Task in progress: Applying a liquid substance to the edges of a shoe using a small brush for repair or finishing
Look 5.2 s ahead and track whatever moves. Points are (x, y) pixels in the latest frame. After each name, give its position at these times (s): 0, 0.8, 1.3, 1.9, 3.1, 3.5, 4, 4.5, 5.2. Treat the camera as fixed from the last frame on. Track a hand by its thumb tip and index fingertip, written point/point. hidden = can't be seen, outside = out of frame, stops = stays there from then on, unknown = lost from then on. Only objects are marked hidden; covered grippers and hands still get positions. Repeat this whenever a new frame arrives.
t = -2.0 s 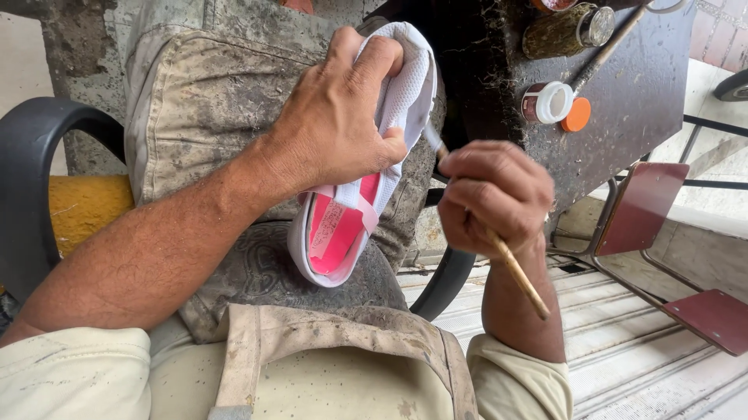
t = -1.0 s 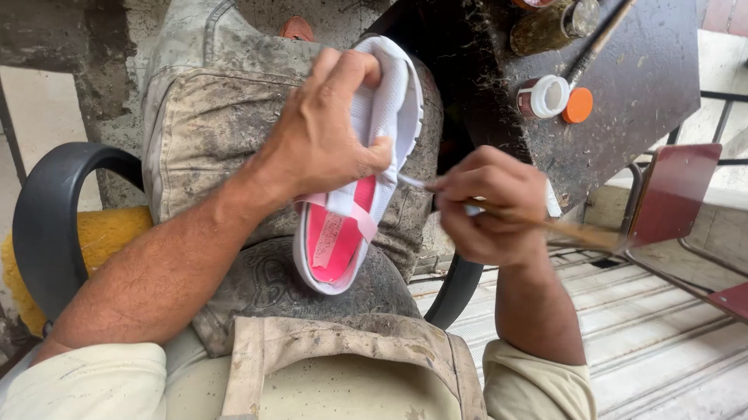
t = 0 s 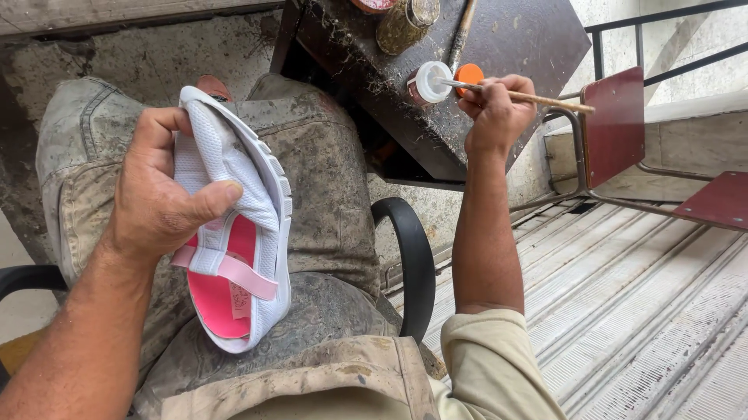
white sneaker with pink insole and strap: (236, 219) (242, 219) (245, 220) (250, 219) (254, 222) (255, 223) (256, 221) (257, 220) (253, 226)
small wooden-handled brush: (517, 96) (415, 217) (414, 243) (416, 235) (410, 204) (402, 180) (412, 204) (409, 201) (393, 226)
left hand: (233, 190)/(195, 132) (246, 197)/(224, 140) (237, 191)/(233, 133) (253, 195)/(246, 133) (261, 206)/(253, 138) (264, 205)/(257, 141) (260, 204)/(255, 139) (259, 205)/(253, 138) (258, 207)/(248, 139)
right hand: (489, 84)/(498, 85) (355, 216)/(378, 212) (340, 236)/(361, 245) (346, 216)/(364, 236) (329, 184)/(352, 189) (341, 182)/(368, 178) (350, 207)/(367, 211) (327, 183)/(350, 190) (327, 194)/(351, 202)

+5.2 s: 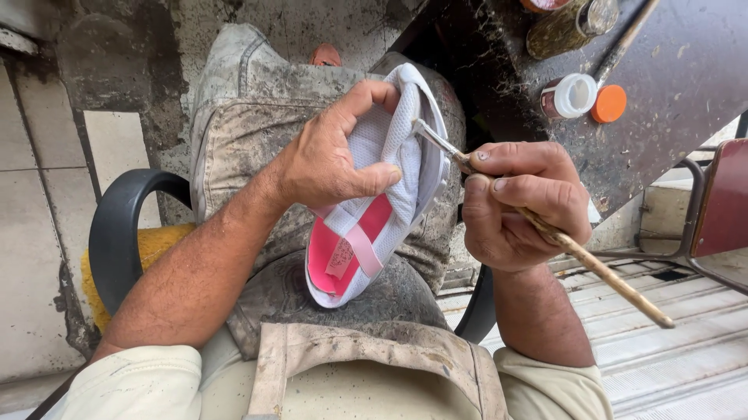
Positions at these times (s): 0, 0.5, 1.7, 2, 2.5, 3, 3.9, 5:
white sneaker with pink insole and strap: (379, 189) (377, 188) (387, 187) (402, 164) (406, 167) (379, 154) stops
small wooden-handled brush: (542, 225) (549, 247) (477, 216) (491, 191) (499, 182) (675, 156) (656, 122) (453, 221)
left hand: (389, 173)/(400, 107) (387, 171)/(389, 108) (395, 173)/(392, 145) (421, 164)/(423, 143) (414, 174)/(407, 116) (391, 164)/(371, 101) (398, 156)/(349, 87) (390, 163)/(353, 86)
right hand: (479, 177)/(502, 191) (453, 194)/(471, 211) (431, 181)/(438, 199) (455, 165)/(460, 181) (459, 169)/(464, 175) (633, 136)/(651, 131) (637, 105)/(643, 111) (411, 203)/(413, 209)

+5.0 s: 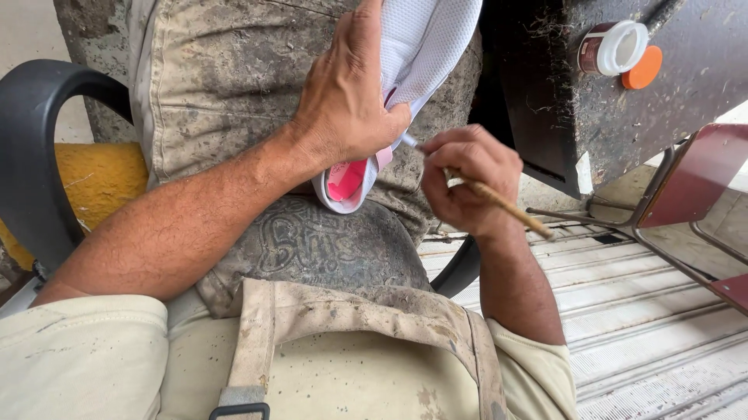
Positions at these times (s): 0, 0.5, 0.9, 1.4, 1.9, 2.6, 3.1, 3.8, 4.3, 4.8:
white sneaker with pink insole and strap: (397, 84) (399, 85) (399, 89) (386, 88) (384, 92) (393, 88) (388, 85) (393, 88) (393, 96) (397, 98)
small wooden-handled brush: (477, 187) (485, 177) (662, 176) (687, 87) (718, 88) (730, 138) (711, 75) (672, 106) (522, 173) (482, 189)
left hand: (401, 102)/outside (400, 102)/outside (398, 105)/outside (396, 108)/outside (397, 109)/outside (402, 110)/outside (398, 108)/outside (396, 112)/outside (395, 104)/(381, 15) (405, 113)/(385, 7)
right hand: (428, 158)/(431, 167) (463, 125)/(457, 144) (618, 125)/(620, 143) (655, 62)/(658, 59) (691, 60)/(704, 68) (702, 91)/(721, 97) (662, 47)/(670, 54) (661, 92)/(673, 97) (455, 155)/(477, 157) (433, 174)/(438, 179)

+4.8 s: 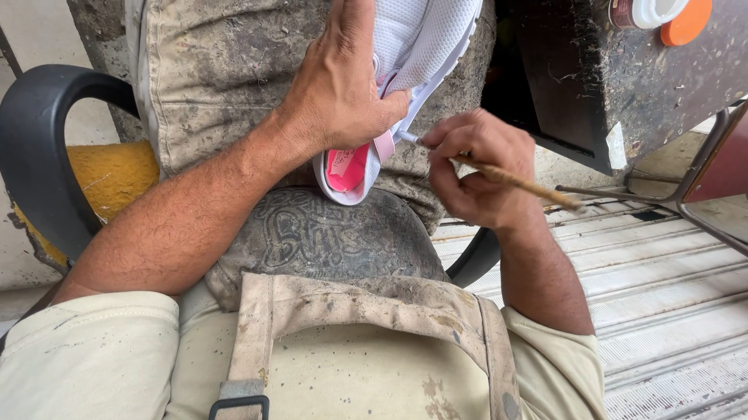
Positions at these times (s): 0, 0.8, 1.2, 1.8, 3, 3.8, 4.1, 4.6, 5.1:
white sneaker with pink insole and strap: (395, 76) (397, 77) (387, 77) (397, 76) (393, 56) (402, 87) (406, 92) stops
small wooden-handled brush: (489, 170) (510, 150) (503, 123) (513, 90) outside (572, 157) (556, 147) (559, 138) (580, 119)
left hand: (406, 92)/outside (402, 90)/outside (392, 93)/outside (410, 89)/outside (403, 64)/outside (411, 88)/(417, 44) (414, 91)/(412, 42) (419, 100)/(422, 41) (419, 102)/outside
right hand: (436, 156)/(440, 162) (438, 144)/(456, 143) (432, 120)/(450, 128) (444, 95)/(469, 98) outside (500, 158)/(544, 140) (465, 163)/(491, 140) (467, 153)/(497, 146) (505, 121)/(543, 114)

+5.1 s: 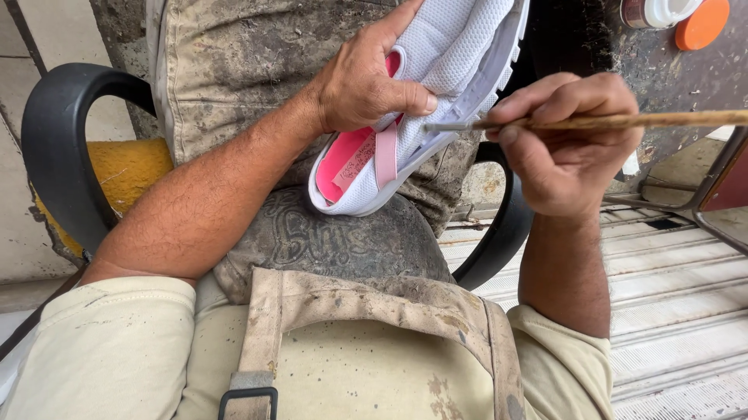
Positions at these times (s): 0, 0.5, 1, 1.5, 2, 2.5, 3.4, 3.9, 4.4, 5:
white sneaker with pink insole and strap: (418, 93) (421, 98) (421, 94) (414, 85) (408, 92) (404, 91) (416, 81) (419, 84) stops
small wooden-handled brush: (587, 121) (545, 110) (593, 109) outside outside outside (590, 143) (596, 148) (580, 164) (616, 132)
left hand: (427, 103)/outside (440, 105)/(440, 25) (437, 103)/(441, 13) (427, 89)/outside (425, 90)/outside (422, 89)/outside (428, 84)/outside (429, 86)/outside (427, 87)/outside (429, 92)/outside
right hand: (512, 122)/(549, 116) (436, 153)/(464, 133) (508, 112)/(549, 106) outside outside outside (524, 118)/(556, 126) (525, 119)/(559, 131) (504, 139)/(529, 149) (515, 116)/(554, 130)

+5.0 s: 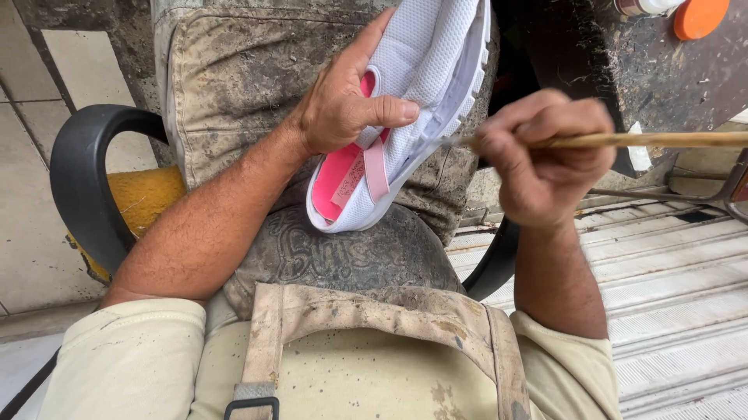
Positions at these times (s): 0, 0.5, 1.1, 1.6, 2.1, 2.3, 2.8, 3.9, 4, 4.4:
white sneaker with pink insole and strap: (406, 107) (408, 107) (405, 99) (381, 86) (381, 99) (381, 101) (387, 105) (405, 104) stops
small wooden-handled brush: (590, 140) (577, 142) (600, 166) outside outside outside (728, 31) (661, 120) (658, 124) (632, 152)
left hand: (412, 111)/(408, 6) (415, 112)/(410, 5) (426, 112)/(407, 11) (388, 70)/outside (388, 85)/outside (390, 85)/outside (395, 88)/outside (409, 99)/(437, 5) (407, 99)/(435, 4) (402, 95)/(425, 0)
right hand: (491, 130)/(530, 141) (485, 129)/(522, 139) (504, 131)/(537, 147) outside outside outside (736, 10)/(733, 25) (571, 81)/(618, 94) (574, 85)/(619, 94) (526, 124)/(567, 135)

